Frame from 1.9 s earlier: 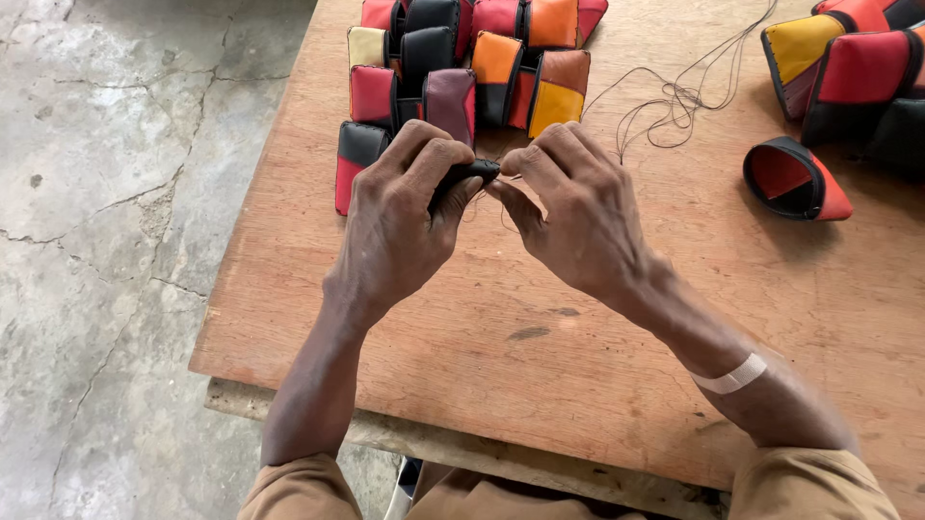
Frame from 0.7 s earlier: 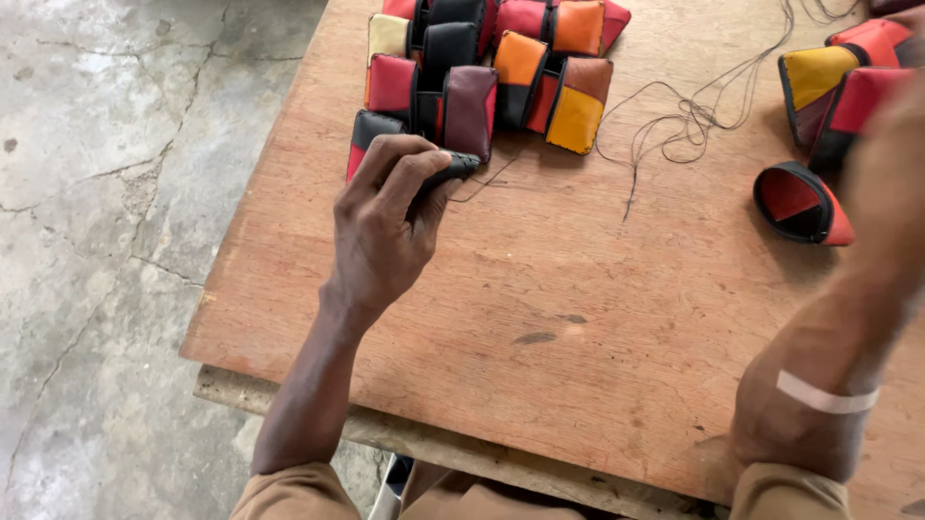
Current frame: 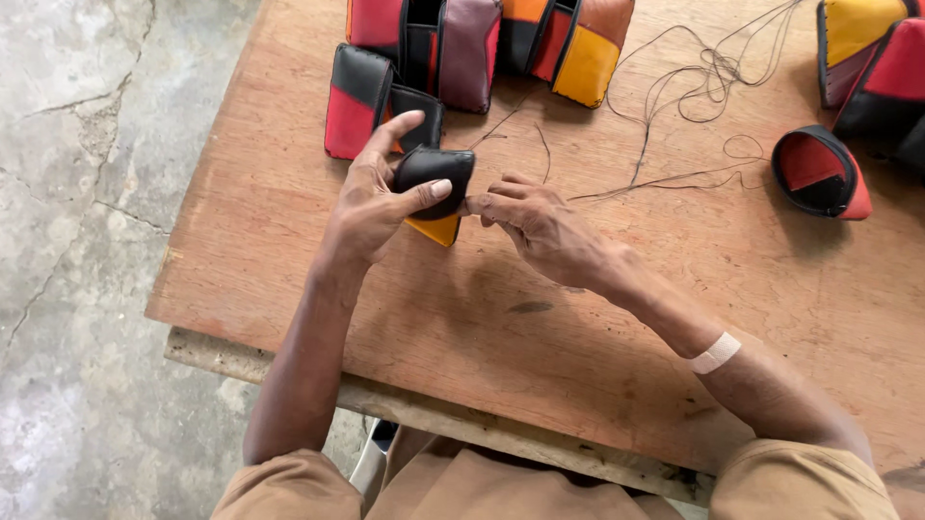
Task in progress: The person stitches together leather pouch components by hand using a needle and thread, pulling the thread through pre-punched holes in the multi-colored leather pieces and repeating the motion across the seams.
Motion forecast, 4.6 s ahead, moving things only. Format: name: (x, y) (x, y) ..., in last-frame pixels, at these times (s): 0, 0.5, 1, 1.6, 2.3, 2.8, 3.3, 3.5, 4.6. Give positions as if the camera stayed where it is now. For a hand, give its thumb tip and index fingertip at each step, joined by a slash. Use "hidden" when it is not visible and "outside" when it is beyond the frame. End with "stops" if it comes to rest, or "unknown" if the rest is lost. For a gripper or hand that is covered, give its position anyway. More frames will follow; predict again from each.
black and yellow leather pouch: (435, 194) (439, 205) (486, 198) (504, 243) (490, 243) (491, 243) (492, 249) (498, 248) (490, 213)
needle with dark thread: (470, 207) (470, 217) (520, 170) (557, 174) (541, 236) (536, 238) (543, 235) (544, 237) (524, 187)
left hand: (450, 189)/(423, 118) (466, 176)/(453, 155) (517, 227)/(493, 176) (528, 280)/(545, 235) (514, 265)/(521, 223) (512, 263)/(524, 226) (518, 269)/(535, 235) (522, 270)/(535, 233) (512, 194)/(509, 170)
right hand: (492, 220)/(462, 210) (492, 238)/(469, 231) (546, 164)/(539, 187) (579, 134)/(563, 133) (566, 223)/(547, 228) (566, 211)/(539, 224) (548, 224)/(540, 213) (550, 219)/(546, 212) (465, 352)/(442, 331)

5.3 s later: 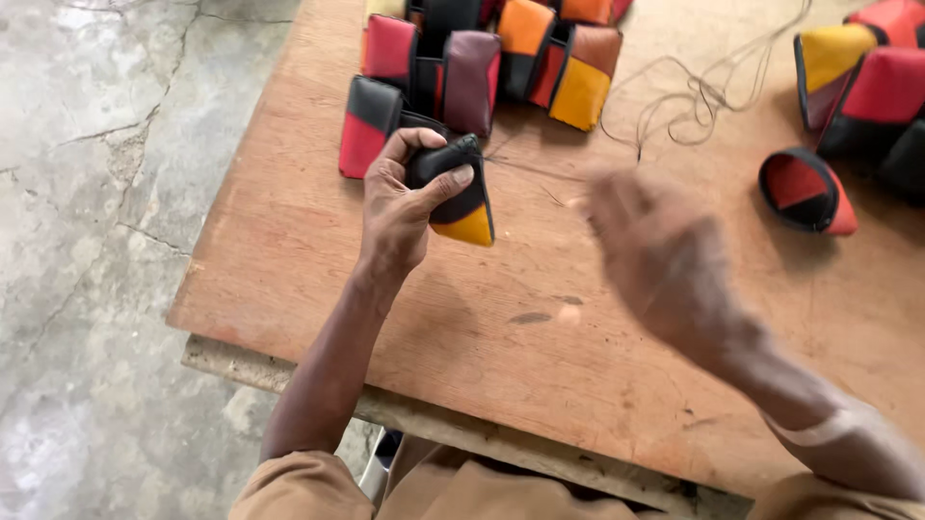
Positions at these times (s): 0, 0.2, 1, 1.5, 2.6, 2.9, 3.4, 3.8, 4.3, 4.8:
black and yellow leather pouch: (455, 191) (415, 167) (420, 182) (419, 176) (425, 179) (429, 167) (431, 160) (440, 172) (457, 200) (477, 189)
needle with dark thread: (546, 172) (477, 201) (478, 168) (468, 172) (469, 220) (476, 212) (587, 185) (478, 160) (498, 213) (529, 226)
left hand: (472, 164)/(447, 138) (437, 154)/(404, 133) (443, 165)/(405, 133) (442, 165)/(412, 155) (431, 158)/(411, 141) (418, 154)/(394, 130) (427, 166)/(406, 133) (442, 177)/(424, 143) (478, 177)/(449, 159) (462, 183)/(467, 153)
right hand: (596, 233)/(601, 202) (752, 185)/(766, 176) (508, 165)/(509, 155) (479, 182)/(486, 180) (481, 246)/(477, 228) (472, 230)/(484, 196) (607, 146)/(609, 125) (479, 168)/(493, 168) (500, 231)/(495, 238) (547, 212)/(534, 221)

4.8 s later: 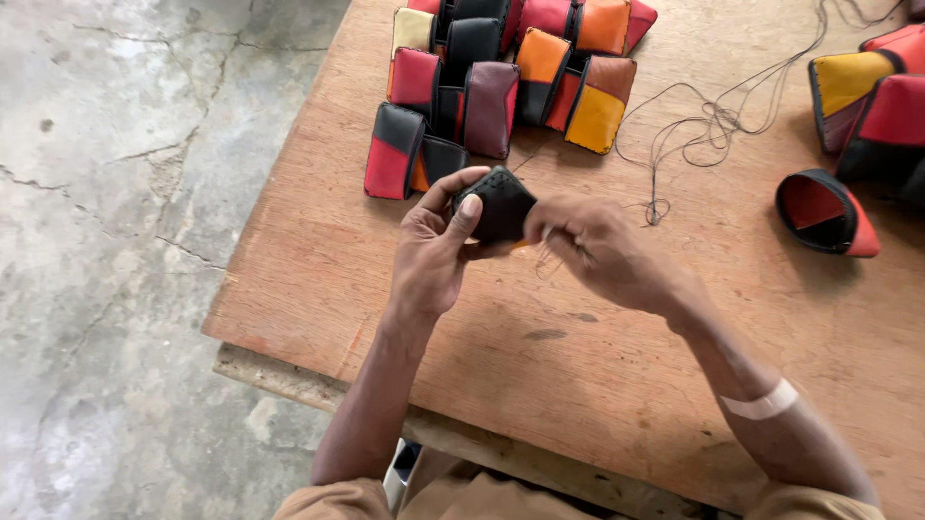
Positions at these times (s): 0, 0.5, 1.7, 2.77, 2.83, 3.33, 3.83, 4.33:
black and yellow leather pouch: (494, 208) (504, 180) (499, 196) (443, 149) (448, 138) (463, 132) (392, 136) (507, 192)
needle with dark thread: (545, 243) (525, 195) (534, 217) (587, 179) (594, 181) (574, 202) (676, 250) (596, 233)
left hand: (480, 204)/(484, 175) (480, 199)/(480, 160) (496, 196)/(491, 161) (501, 209)/(486, 154) (500, 207)/(489, 151) (513, 204)/(510, 150) (463, 198)/(454, 149) (502, 181)/(510, 165)
right hand: (563, 228)/(550, 238) (533, 217)/(529, 198) (535, 231)/(536, 218) (770, 186)/(765, 192) (802, 162)/(808, 168) (635, 161)/(627, 176) (820, 152)/(856, 113) (603, 110)/(605, 156)

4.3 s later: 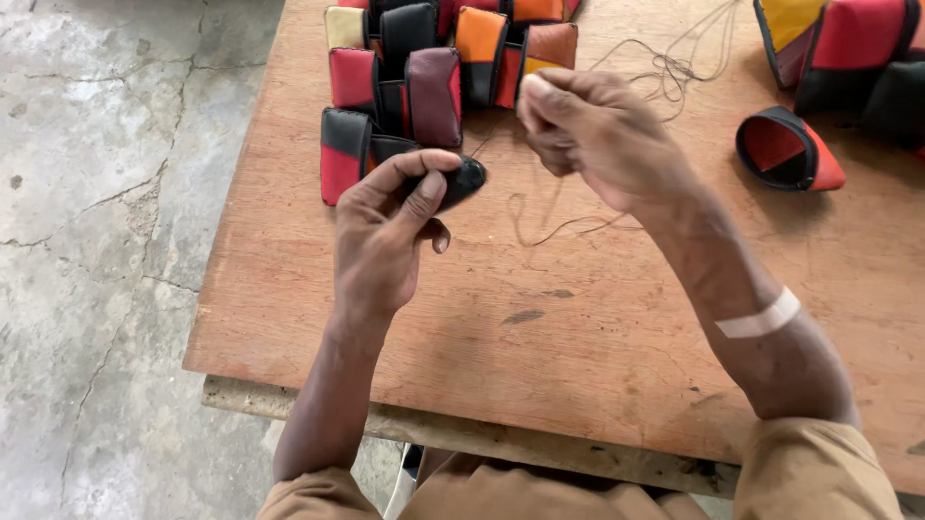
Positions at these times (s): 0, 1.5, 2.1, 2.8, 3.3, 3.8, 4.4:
black and yellow leather pouch: (449, 182) (474, 165) (456, 176) (451, 182) (463, 189) (452, 210) (446, 165)
needle with dark thread: (549, 209) (519, 198) (506, 194) (488, 241) (501, 256) (506, 270) (500, 263)
left hand: (441, 172)/(449, 153) (452, 191)/(462, 170) (454, 241)/(459, 178) (476, 250)/(455, 179) (489, 267)/(486, 198) (464, 255)/(462, 195) (470, 232)/(460, 177)
right hand: (533, 79)/(544, 127) (503, 157)/(577, 175) (521, 198)/(511, 175) (503, 247)/(492, 231) (508, 260)/(511, 252) (527, 245)/(523, 236) (491, 230)/(482, 238)

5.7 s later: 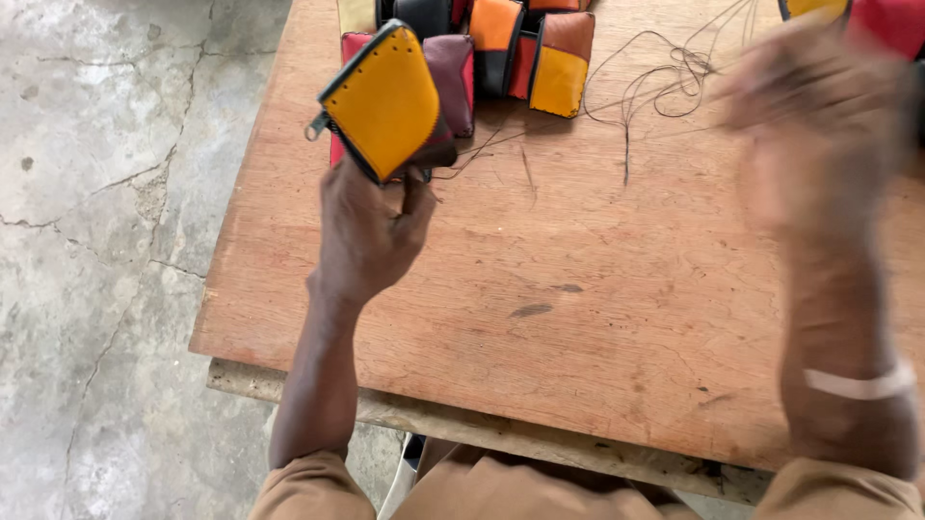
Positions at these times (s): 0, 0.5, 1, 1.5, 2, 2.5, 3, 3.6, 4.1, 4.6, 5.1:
black and yellow leather pouch: (387, 104) (423, 103) (461, 165) (431, 136) (463, 156) (446, 145) (452, 158) (453, 158) (466, 172) stops
needle with dark thread: (578, 130) (519, 169) (572, 184) (581, 226) (551, 222) (526, 217) (523, 219) (523, 216) (536, 218) (537, 219) (557, 213)
left hand: (420, 170)/(424, 156) (472, 177)/(436, 120) (460, 187)/(465, 148) (449, 177)/(437, 130) (478, 180)/(477, 134) (448, 165)/(447, 135) (451, 166)/(455, 142) (451, 171)/(457, 143) (462, 180)/(467, 150) (470, 180)/(476, 153) (472, 182)/(475, 154)
right hand: (684, 106)/(673, 108) (541, 145)/(505, 177) (574, 27)/(572, 53) (529, 143)/(534, 197) (462, 153)/(505, 154) (506, 159)/(503, 149) (509, 170)/(510, 153) (502, 163)/(515, 149) (469, 118)/(525, 144) (459, 132)/(518, 141) (493, 116)/(535, 140)

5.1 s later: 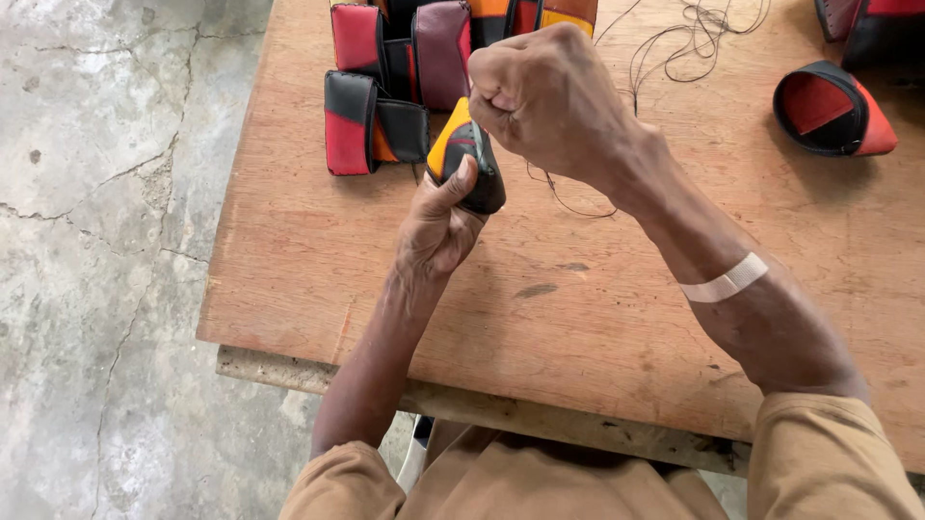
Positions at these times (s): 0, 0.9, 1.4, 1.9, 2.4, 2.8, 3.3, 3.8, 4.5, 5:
black and yellow leather pouch: (465, 159) (439, 148) (443, 150) (464, 147) (442, 118) (398, 116) (421, 118) (441, 121) (499, 163) (467, 164)
needle with dark thread: (556, 194) (482, 205) (492, 216) (470, 218) (486, 236) (591, 156) (551, 175) (544, 200) (505, 130) (559, 189)
left hand: (466, 163)/(470, 132) (461, 215)/(448, 136) (479, 227)/(457, 145) (496, 225)/(477, 138) (493, 189)/(444, 105) (466, 189)/(414, 115) (474, 186)/(434, 131) (477, 186)/(450, 142) (476, 208)/(514, 125) (471, 212)/(476, 139)
right hand: (484, 91)/(528, 115) (495, 218)/(485, 200) (500, 213)/(495, 203) (508, 213)/(511, 206) (490, 218)/(464, 200) (720, 73)/(739, 80) (612, 161)/(615, 165) (567, 173)/(562, 125) (501, 19)/(530, 47) (593, 144)/(618, 165)

